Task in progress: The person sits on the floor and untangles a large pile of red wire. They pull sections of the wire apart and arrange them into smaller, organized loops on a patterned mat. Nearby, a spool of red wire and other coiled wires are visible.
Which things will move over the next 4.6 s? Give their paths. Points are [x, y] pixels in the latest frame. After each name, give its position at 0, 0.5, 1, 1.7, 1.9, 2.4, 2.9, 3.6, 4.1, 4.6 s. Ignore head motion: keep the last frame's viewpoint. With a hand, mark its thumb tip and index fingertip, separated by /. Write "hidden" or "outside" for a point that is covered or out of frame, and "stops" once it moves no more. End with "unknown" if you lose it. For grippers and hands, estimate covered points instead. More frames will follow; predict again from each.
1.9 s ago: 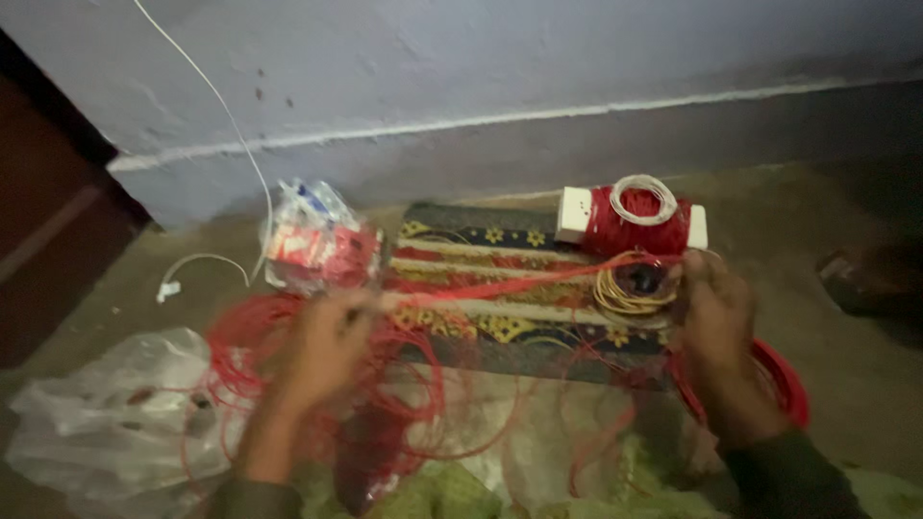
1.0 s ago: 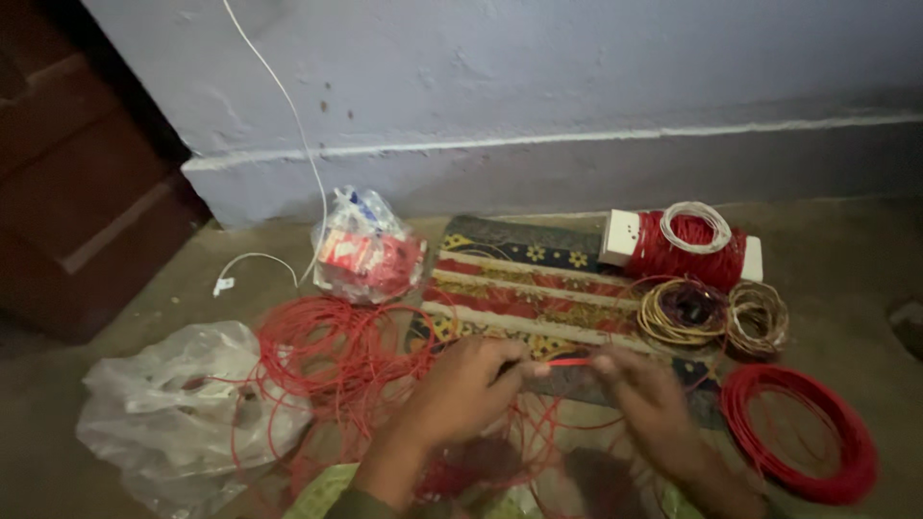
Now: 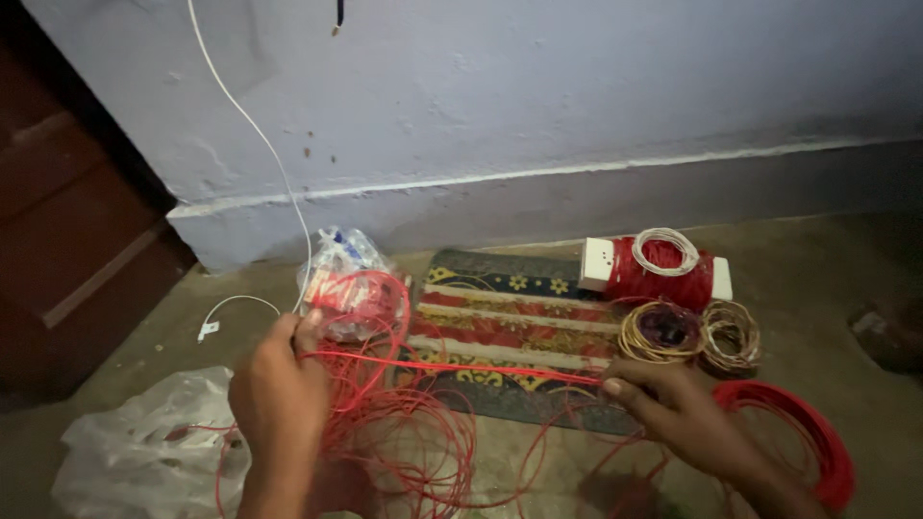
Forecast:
tangled loose red wire: [378, 411] [356, 420] [326, 422] [340, 419] [342, 420] [329, 412] [357, 410] [361, 409] [345, 412] [344, 419]
thick red wire coil: [786, 441] [769, 439] [895, 438] stops
left hand: [314, 319]/[306, 329] [445, 401]/[455, 394] [472, 400]/[471, 400] [462, 391]/[467, 359] [490, 394]/[491, 375] [482, 385]/[481, 353] [387, 373]/[385, 342] [348, 483]/[336, 370] [549, 427]/[550, 420] [536, 434]/[539, 428]
right hand: [602, 386]/[605, 402] [653, 479]/[642, 431] [661, 475]/[631, 381] [584, 400]/[575, 383] [540, 444]/[539, 413] [640, 351]/[634, 389] [772, 282]/[754, 310] [672, 342]/[655, 358] [690, 324]/[671, 353] [577, 391]/[568, 359]

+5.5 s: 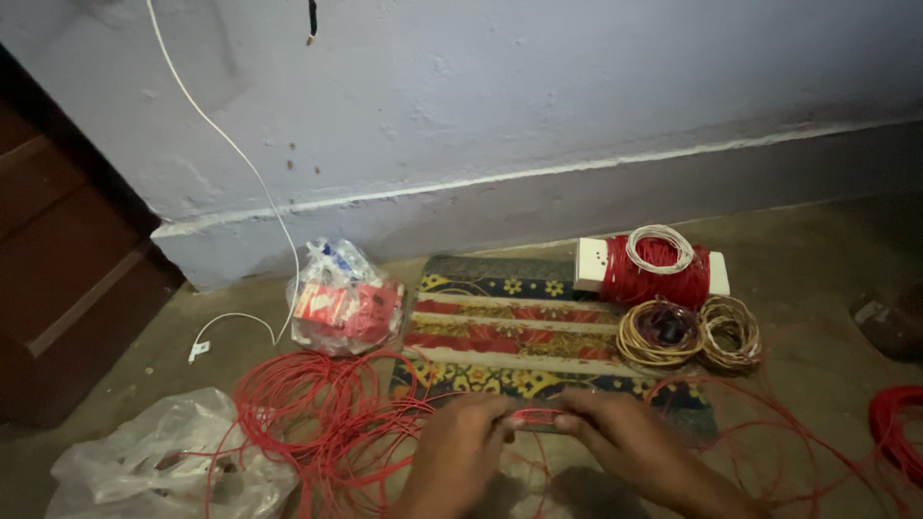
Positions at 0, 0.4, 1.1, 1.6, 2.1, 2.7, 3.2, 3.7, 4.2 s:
tangled loose red wire: [343, 425] [342, 417] [369, 428] [344, 422] [344, 424] [342, 421] [340, 426] [347, 417] [343, 424]
left hand: [513, 424]/[514, 412] [455, 398]/[460, 396] [396, 413]/[344, 344] [523, 429]/[534, 398] [518, 427]/[531, 405] [448, 400]/[466, 376] [527, 452]/[524, 426] [424, 370]/[432, 366] [516, 457]/[525, 420]
right hand: [564, 424]/[556, 413] [588, 398]/[587, 397] [602, 379]/[605, 387] [598, 372]/[590, 388] [565, 411]/[557, 394] [690, 333]/[685, 345] [541, 427]/[532, 392] [708, 308]/[690, 330] [585, 399]/[561, 352]

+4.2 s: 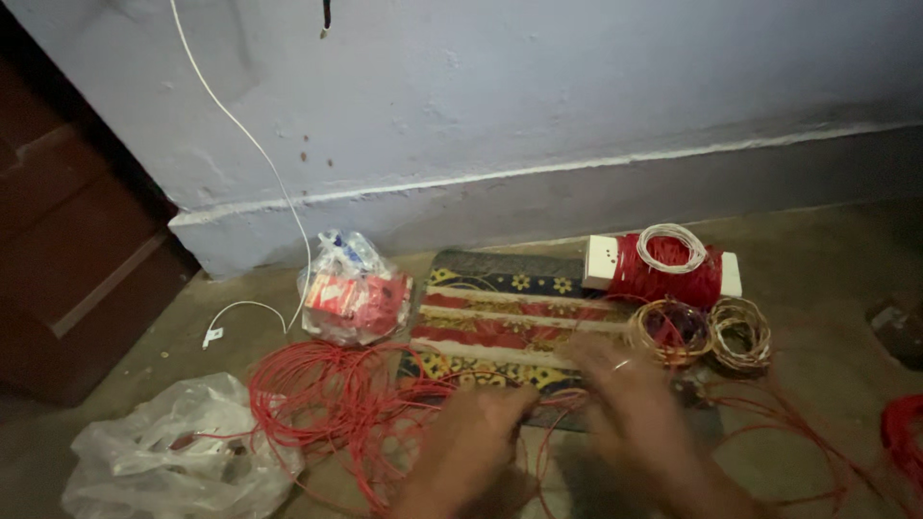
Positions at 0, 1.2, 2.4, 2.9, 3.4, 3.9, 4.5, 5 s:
tangled loose red wire: [349, 415] [375, 416] [392, 420] [346, 417] [378, 421] [340, 420] [385, 426] [344, 419]
left hand: [520, 452]/[530, 416] [414, 353]/[423, 347] [332, 325]/[330, 316] [520, 402]/[531, 377] [395, 356]/[385, 361] [511, 410]/[504, 401] [379, 366]/[376, 353] [507, 408]/[494, 407]
right hand: [591, 395]/[567, 348] [647, 346]/[630, 348] [687, 351]/[699, 343] [624, 351]/[561, 381] [748, 312]/[726, 316] [555, 413]/[541, 412] [688, 329]/[681, 331] [568, 405]/[557, 418]

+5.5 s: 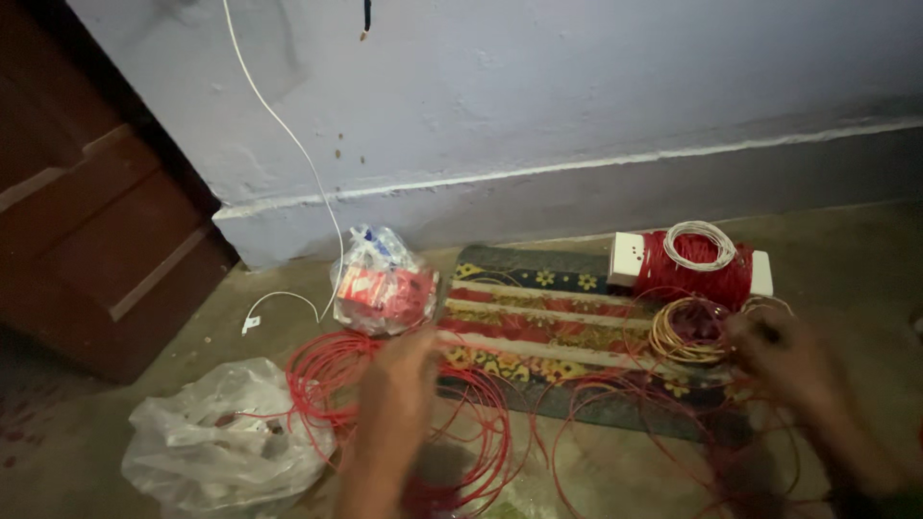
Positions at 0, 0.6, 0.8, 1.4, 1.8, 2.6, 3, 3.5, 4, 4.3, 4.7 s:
tangled loose red wire: [425, 411] [411, 410] [428, 414] [404, 411] [441, 415] [409, 407] [451, 416] [405, 417] [459, 415] [426, 409] [428, 412]
left hand: [440, 351]/[440, 339] [494, 375]/[502, 365] [448, 351]/[448, 340] [551, 406]/[546, 400] [445, 341]/[441, 341] [537, 394]/[536, 390] [440, 342]/[440, 338] [549, 400]/[538, 396] [435, 350]/[437, 341] [509, 385]/[526, 364] [513, 381]/[524, 367]
right hand: [750, 316]/[744, 312] [677, 346]/[668, 370] [792, 299]/[770, 317] [592, 403]/[566, 401] [817, 291]/[793, 310] [586, 393]/[569, 400] [824, 294]/[805, 310] [574, 408]/[556, 390] [807, 300]/[784, 313] [645, 359]/[634, 334] [633, 374]/[630, 388]

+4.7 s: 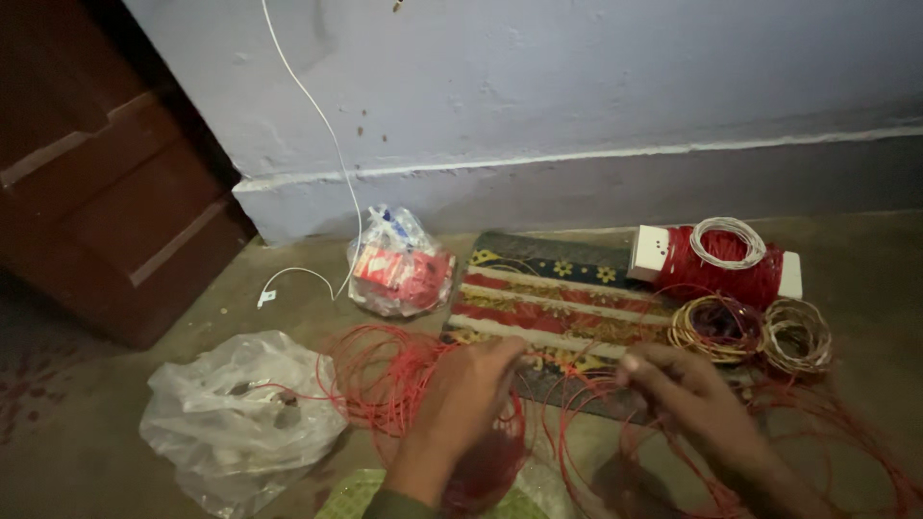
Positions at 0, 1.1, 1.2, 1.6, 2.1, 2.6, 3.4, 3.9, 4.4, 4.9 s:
tangled loose red wire: [425, 396] [484, 410] [487, 409] [405, 384] [410, 397] [409, 402] [424, 390] [415, 398] [395, 394] [419, 399]
left hand: [512, 368]/[524, 353] [477, 380]/[453, 350] [474, 378]/[452, 358] [329, 320]/[269, 329] [543, 397]/[560, 381] [576, 387]/[547, 396] [378, 285]/[367, 304] [565, 377]/[537, 389] [495, 342]/[486, 344] [510, 384]/[535, 377]
right hand: [634, 363]/[630, 376] [672, 330]/[662, 337] [679, 325]/[668, 329] [764, 298]/[748, 299] [732, 306]/[717, 317] [625, 358]/[622, 343] [861, 277]/[855, 299] [615, 366]/[602, 375] [770, 300]/[785, 322] [676, 341]/[702, 289]

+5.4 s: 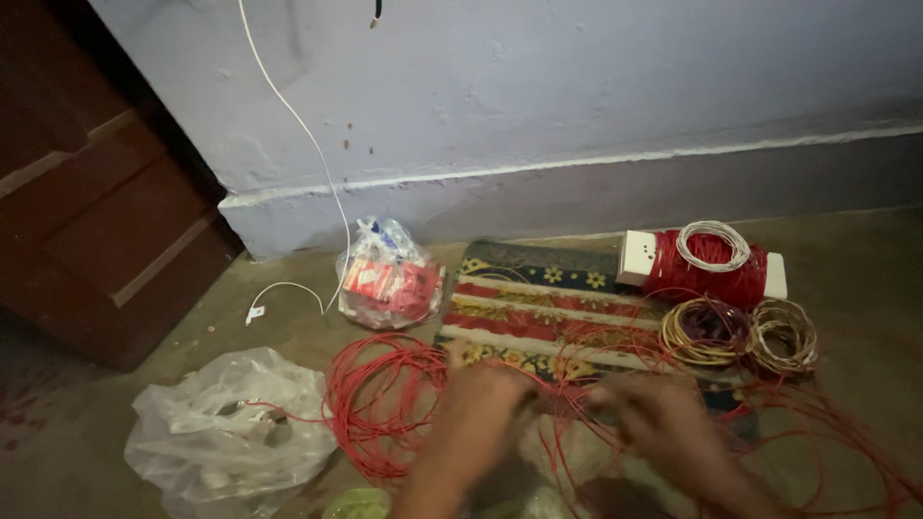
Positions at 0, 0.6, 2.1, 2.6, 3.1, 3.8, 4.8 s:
tangled loose red wire: [418, 407] [461, 409] [436, 412] [557, 407] [564, 427] [568, 411] [547, 401]
left hand: [530, 411]/[535, 401] [451, 369]/[452, 365] [549, 396]/[550, 385] [449, 332]/[442, 331] [570, 406]/[563, 398] [370, 333]/[365, 319] [281, 345]/[272, 355]
right hand: [597, 391]/[598, 408] [718, 364]/[728, 339] [587, 399]/[566, 384] [810, 297]/[785, 311] [595, 380]/[572, 388] [816, 276]/[781, 300] [828, 304]/[806, 313]

